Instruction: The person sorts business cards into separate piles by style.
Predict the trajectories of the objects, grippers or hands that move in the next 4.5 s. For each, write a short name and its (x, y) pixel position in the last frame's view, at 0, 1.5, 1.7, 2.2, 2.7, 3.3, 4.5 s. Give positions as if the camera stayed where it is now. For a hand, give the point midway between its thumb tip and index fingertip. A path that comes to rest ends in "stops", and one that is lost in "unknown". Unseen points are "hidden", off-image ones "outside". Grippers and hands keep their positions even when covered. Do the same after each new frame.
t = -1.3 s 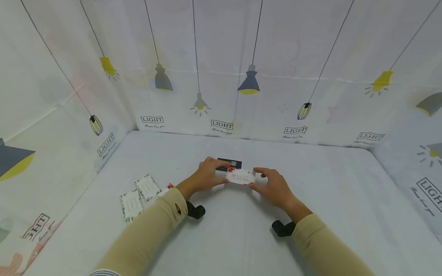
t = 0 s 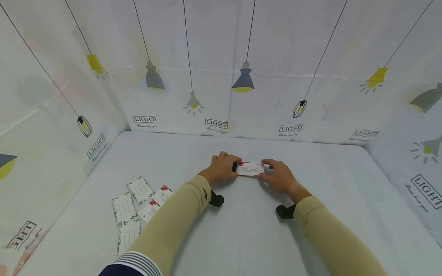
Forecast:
white card with red flowers: (162, 195) (162, 195) (162, 195) (162, 195) (162, 195) (162, 204) (163, 209)
left hand: (245, 166) (245, 165) (240, 164) (208, 172) (178, 188) (169, 192) (175, 192)
right hand: (265, 167) (264, 168) (264, 168) (255, 173) (230, 186) (195, 199) (187, 201)

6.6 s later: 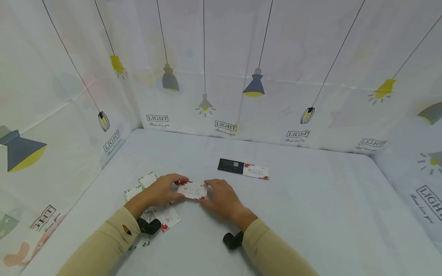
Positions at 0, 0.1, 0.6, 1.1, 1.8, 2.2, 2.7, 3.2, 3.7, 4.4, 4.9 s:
white card with red flowers: (192, 190) (195, 189) (216, 182) (243, 172) (257, 170) stops
left hand: (194, 187) (196, 187) (213, 180) (239, 171) (254, 169) (254, 169) (255, 169) (256, 169) (252, 167) (210, 178) (183, 189)
right hand: (209, 190) (212, 189) (232, 183) (258, 173) (272, 170) (271, 172) (270, 171) (271, 171) (273, 171) (248, 183) (215, 200)

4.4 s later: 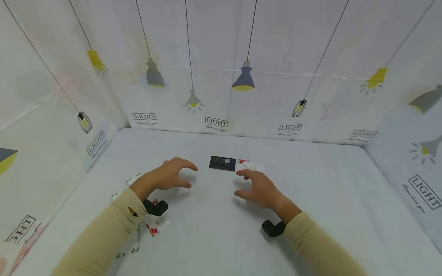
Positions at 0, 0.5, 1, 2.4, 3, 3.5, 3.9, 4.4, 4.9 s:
white card with red flowers: (157, 221) (157, 221) (151, 220) (161, 219) (163, 217) (168, 216) (172, 214) (178, 210) (190, 203)
left hand: (200, 177) (173, 191) (163, 203) (177, 204) (177, 207) (176, 207) (178, 207) (182, 202) (190, 197)
right hand: (240, 181) (206, 200) (177, 217) (174, 214) (182, 208) (188, 207) (190, 206) (199, 201) (212, 195)

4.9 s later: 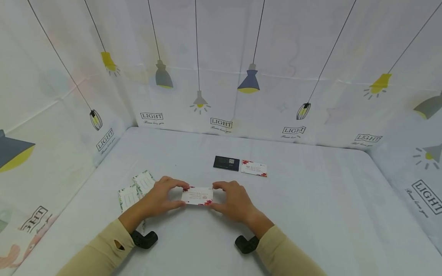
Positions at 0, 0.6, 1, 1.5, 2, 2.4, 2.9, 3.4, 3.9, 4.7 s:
white card with red flowers: (198, 195) (217, 187) (232, 177) (244, 170) (253, 167) stops
left hand: (194, 195) (213, 185) (226, 175) (237, 169) (246, 165) (250, 165) stops
right hand: (216, 194) (236, 186) (250, 178) (261, 172) (269, 168) stops

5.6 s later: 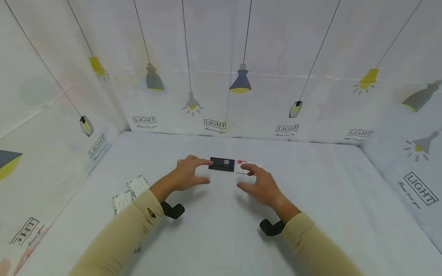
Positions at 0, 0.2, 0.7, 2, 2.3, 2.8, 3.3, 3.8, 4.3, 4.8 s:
white card with green leaves: (137, 248) (137, 248) (137, 248) (132, 238) (139, 234) (149, 229) (156, 227) (162, 224) (167, 222) (167, 222)
left hand: (217, 171) (208, 178) (177, 196) (152, 217) (157, 215) (163, 212) (167, 211) (171, 212) (173, 213) (177, 213)
right hand: (244, 173) (235, 179) (221, 195) (192, 214) (192, 214) (191, 215) (185, 220) (189, 212) stops

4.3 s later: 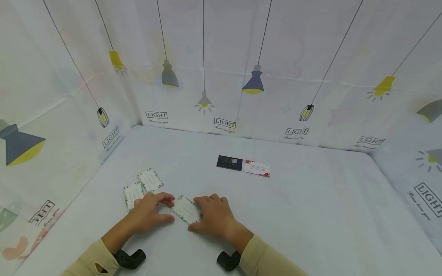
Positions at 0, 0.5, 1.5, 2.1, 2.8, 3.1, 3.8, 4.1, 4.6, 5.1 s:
white card with green leaves: (186, 211) (186, 211) (196, 185) (202, 163) (205, 159) stops
left hand: (182, 207) (186, 207) (194, 181) (201, 160) (203, 155) (204, 155) (204, 155) (202, 154) (184, 156) (166, 169)
right hand: (197, 210) (200, 209) (213, 185) (218, 163) (219, 158) (219, 157) (219, 158) (220, 157) (213, 163) (200, 178)

